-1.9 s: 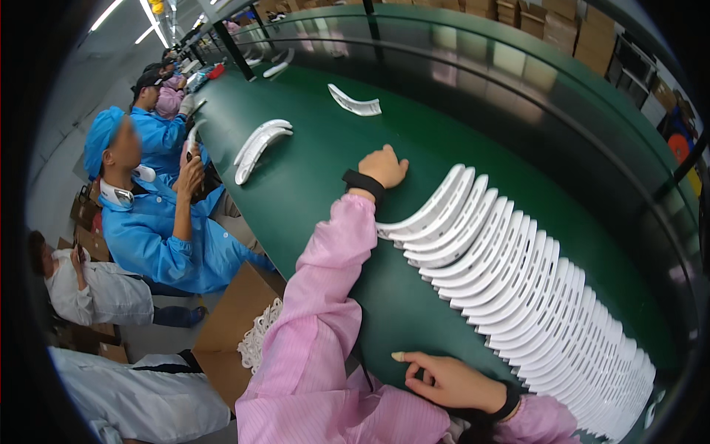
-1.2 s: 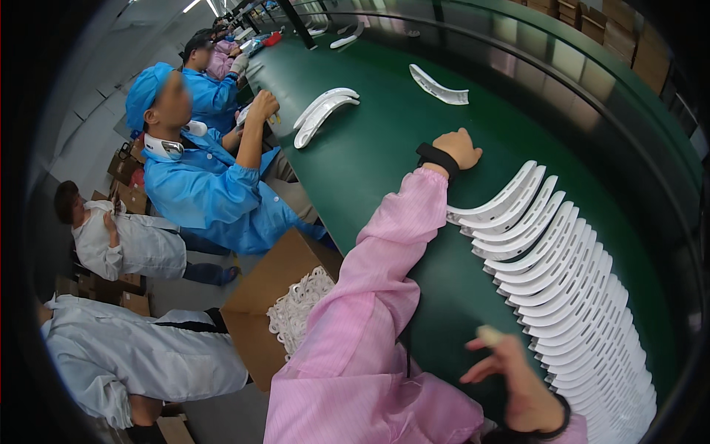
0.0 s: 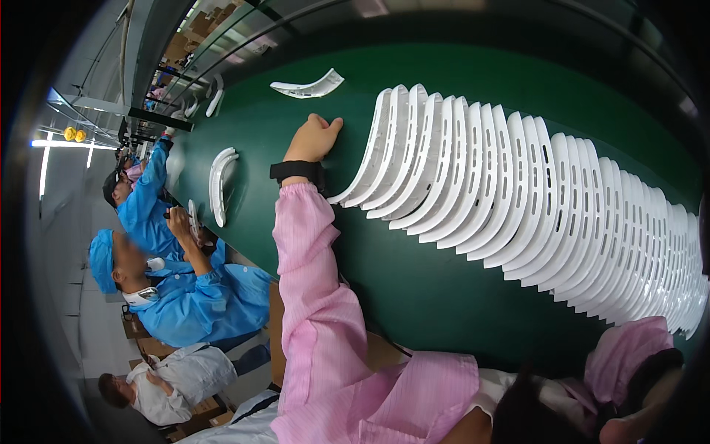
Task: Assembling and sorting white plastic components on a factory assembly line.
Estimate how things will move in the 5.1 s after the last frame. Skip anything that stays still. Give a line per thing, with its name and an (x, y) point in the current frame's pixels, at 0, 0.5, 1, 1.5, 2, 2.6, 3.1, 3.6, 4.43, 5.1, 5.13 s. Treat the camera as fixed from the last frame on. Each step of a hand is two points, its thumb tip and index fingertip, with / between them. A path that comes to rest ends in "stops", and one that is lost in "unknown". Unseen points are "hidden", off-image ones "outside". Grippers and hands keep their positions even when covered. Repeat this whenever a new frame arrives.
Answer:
curved white plastic shell: (307, 89) (307, 89) (335, 86) (327, 54) (279, 130) (360, 134) (352, 151) (350, 147) (370, 168) stops
left hand: (339, 121)/(324, 132) (344, 121)/(327, 128) (320, 79)/(331, 95) (311, 50)/(318, 54) (276, 115)/(276, 116) (362, 173)/(348, 122) (326, 163)/(340, 154) (319, 172)/(334, 164) (346, 190)/(352, 161) (342, 184)/(357, 171) (339, 184)/(354, 174)

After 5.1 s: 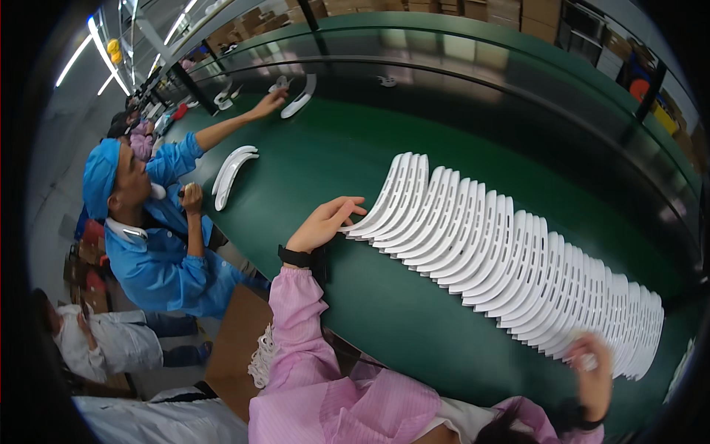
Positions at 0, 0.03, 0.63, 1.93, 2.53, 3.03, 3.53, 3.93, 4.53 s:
curved white plastic shell: (280, 89) (280, 89) (280, 89) (280, 89) (280, 89) (307, 80) (300, 77) (311, 122) (362, 168)
left hand: (350, 206)/(362, 202) (347, 206)/(359, 203) (350, 206)/(358, 202) (352, 210)/(359, 203) (311, 141)/(308, 137) (320, 112)/(320, 104) (288, 101)/(294, 95) (268, 190)/(276, 167) (322, 233)/(329, 223)
right hand: (582, 365)/(586, 343) (536, 371)/(540, 347) (466, 360)/(463, 358) (473, 361)/(463, 354) (476, 361)/(468, 355) (477, 349)/(472, 353) (477, 347)/(471, 348) (478, 353)/(474, 351) (475, 358)/(471, 351)

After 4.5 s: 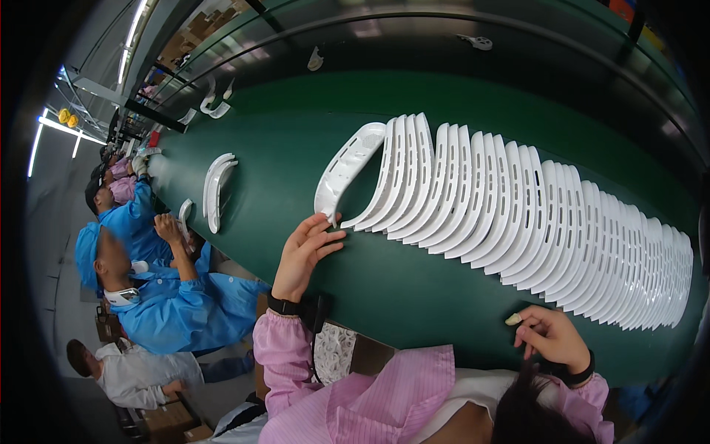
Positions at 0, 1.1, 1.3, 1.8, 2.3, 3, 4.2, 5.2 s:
bunch of nested white plastic shells: hidden (377, 160) (392, 155) (391, 156) (387, 160) (370, 161) (292, 220) (611, 301)
left hand: (323, 231)/(328, 216) (382, 186)/(341, 154) (418, 189)/(356, 140) (412, 179)/(353, 134) (399, 187)/(351, 139) (384, 202)/(336, 143) (265, 256)/(296, 222) (564, 369)/(613, 266)
right hand: (519, 333)/(513, 325) (517, 324)/(507, 319) (517, 324)/(508, 317) (514, 341)/(509, 330) (515, 341)/(510, 331) (515, 341)/(511, 330) (512, 352)/(505, 333) (587, 350)/(625, 245)

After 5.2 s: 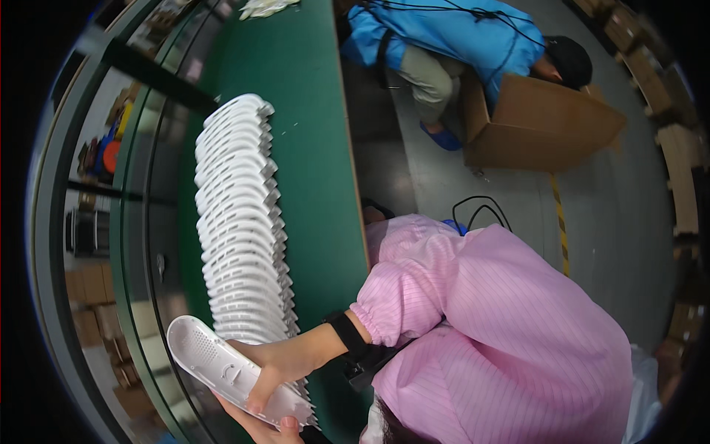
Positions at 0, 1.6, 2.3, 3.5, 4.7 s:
bunch of nested white plastic shells: (235, 372) (208, 420) hidden outside outside
left hand: (286, 401)/(223, 376) outside outside outside outside
right hand: (257, 408)/(210, 362) (253, 438)/(203, 380) (265, 383)/(218, 342) (323, 127)/(313, 110) (316, 117)/(306, 104)

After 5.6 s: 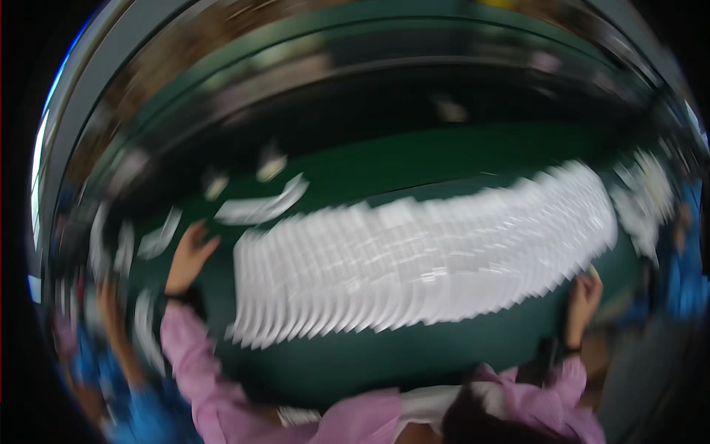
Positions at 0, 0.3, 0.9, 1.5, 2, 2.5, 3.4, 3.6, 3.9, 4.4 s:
curved white plastic shell: (262, 209) (274, 203) (251, 182) (200, 287) (237, 295) (236, 276) (246, 282) stops
curved white plastic shell: (161, 236) (161, 236) (161, 236) (161, 236) (161, 236) (161, 236) (224, 211) (189, 203) (182, 266) (232, 276)
left hand: (216, 243)/(207, 225) (227, 222)/(222, 215) (208, 175)/(209, 171) (191, 240)/(192, 233) (236, 277)/(228, 262) (233, 302)/(227, 282) (189, 230)/(182, 227) (160, 211)/(156, 210) (159, 229)/(153, 225) (224, 238)/(214, 238)

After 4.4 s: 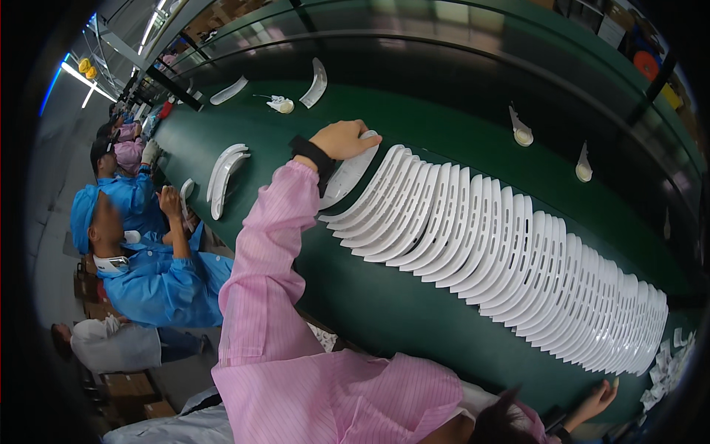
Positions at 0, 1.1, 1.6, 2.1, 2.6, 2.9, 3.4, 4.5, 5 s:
curved white plastic shell: (349, 174) (364, 187) hidden hidden hidden hidden hidden hidden hidden
curved white plastic shell: (316, 84) (340, 83) (365, 167) hidden hidden hidden hidden hidden hidden
left hand: (380, 139)/(363, 132) (338, 103)/(340, 99) (318, 201)/(325, 199) (335, 172)/(348, 148) (508, 366)/(513, 377) (529, 395)/(537, 391) (539, 400)/(547, 389) (553, 394)/(580, 381) (541, 398)/(572, 383)
right hand: (605, 388)/(615, 381) (604, 383)/(613, 378) (603, 390)/(612, 386) (598, 385)/(608, 385) (585, 436)/(593, 432) outside outside (506, 440)/(499, 443) (491, 440)/(486, 443)

